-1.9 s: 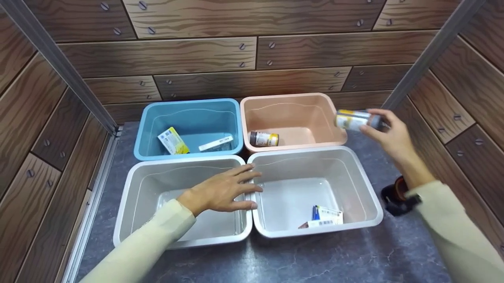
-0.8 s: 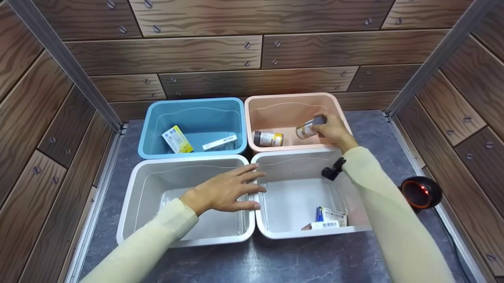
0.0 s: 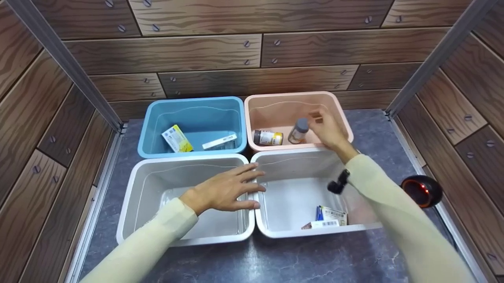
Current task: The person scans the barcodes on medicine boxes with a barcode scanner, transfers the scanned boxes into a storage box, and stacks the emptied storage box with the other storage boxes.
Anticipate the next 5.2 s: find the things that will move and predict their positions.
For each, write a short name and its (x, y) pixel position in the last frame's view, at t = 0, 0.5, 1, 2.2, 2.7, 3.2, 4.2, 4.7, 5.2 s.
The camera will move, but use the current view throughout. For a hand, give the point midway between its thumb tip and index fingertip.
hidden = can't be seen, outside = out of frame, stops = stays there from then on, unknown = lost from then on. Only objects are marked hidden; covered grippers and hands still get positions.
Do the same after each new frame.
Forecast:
red and orange medicine box: (321, 225) (321, 225) (321, 225) (317, 213) (314, 175) (331, 171) (335, 165) (341, 166) (342, 168)
right hand: (315, 123) (309, 164) (318, 204) (316, 209) (321, 170) (341, 172) (343, 167) (348, 166) (351, 169)

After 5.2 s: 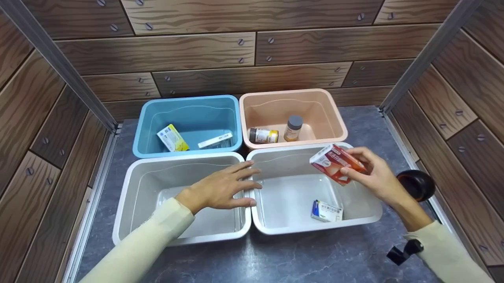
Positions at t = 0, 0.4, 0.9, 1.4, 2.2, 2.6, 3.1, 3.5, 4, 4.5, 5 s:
red and orange medicine box: (337, 164) (340, 165) (363, 161) (406, 179) (395, 200) (403, 179) (376, 132) (319, 108) (258, 101) (213, 120) (206, 137)
right hand: (346, 165) (348, 162) (373, 158) (416, 172) (404, 197) (416, 172) (387, 125) (330, 100) (273, 94) (229, 113) (222, 127)

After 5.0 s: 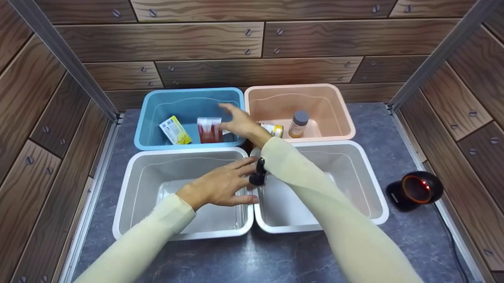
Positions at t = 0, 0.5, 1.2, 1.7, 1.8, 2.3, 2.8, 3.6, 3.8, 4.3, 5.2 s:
red and orange medicine box: (209, 130) (193, 137) stops
white and blue medicine box: (331, 213) (331, 213) (331, 213) (331, 213) (331, 213) (327, 218) (328, 218) (325, 218) (317, 216) (318, 220) (295, 224)
right hand: (226, 121) (247, 132) (299, 180) (320, 202) (324, 206) (332, 213) (331, 217) (322, 214) (318, 199) (325, 215) (305, 223)

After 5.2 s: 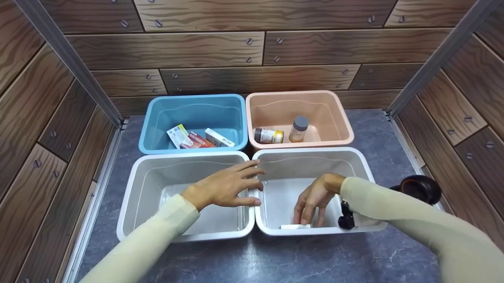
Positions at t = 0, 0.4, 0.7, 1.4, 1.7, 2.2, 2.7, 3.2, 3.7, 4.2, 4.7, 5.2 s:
white and blue medicine box: (295, 227) (294, 226) (293, 225) (320, 180) (332, 174) (364, 168) (354, 176) (369, 169) (405, 172) (397, 195) (399, 197) (399, 153)
right hand: (306, 226) (303, 226) (304, 224) (321, 185) (332, 180) (360, 172) (361, 174) (373, 175) (414, 169) (404, 195) (406, 197) (405, 151)

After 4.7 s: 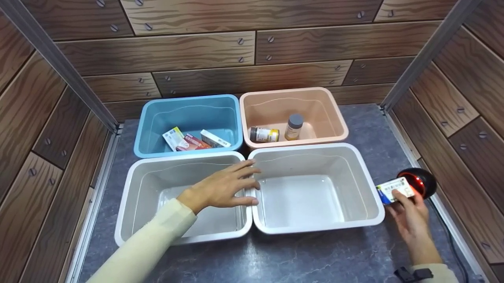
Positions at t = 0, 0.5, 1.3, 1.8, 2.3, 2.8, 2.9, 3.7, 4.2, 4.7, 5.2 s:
white and blue medicine box: (395, 190) (393, 146) (297, 100) (241, 101) (212, 116) (207, 134) (206, 137) (217, 139) stops
right hand: (402, 190) (399, 145) (303, 100) (249, 100) (221, 114) (219, 139) (218, 142) (246, 122) (305, 122) (346, 136) (366, 169)

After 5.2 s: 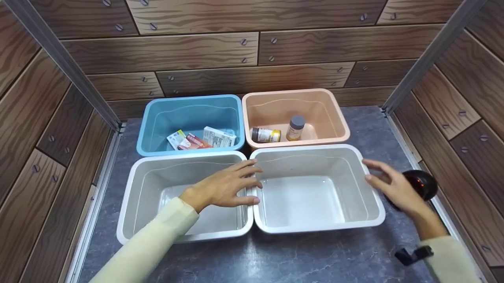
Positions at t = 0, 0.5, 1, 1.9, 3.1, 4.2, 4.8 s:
white plastic storage box: (315, 189) (315, 189) (315, 188) (329, 180) (289, 141) (179, 170) (176, 181)
left hand: (266, 196) (267, 174) (266, 164) (273, 152) (221, 107) (123, 135) (126, 148)
right hand: (368, 170) (377, 186) (379, 192) (402, 184) (382, 138) (274, 169) (261, 180)

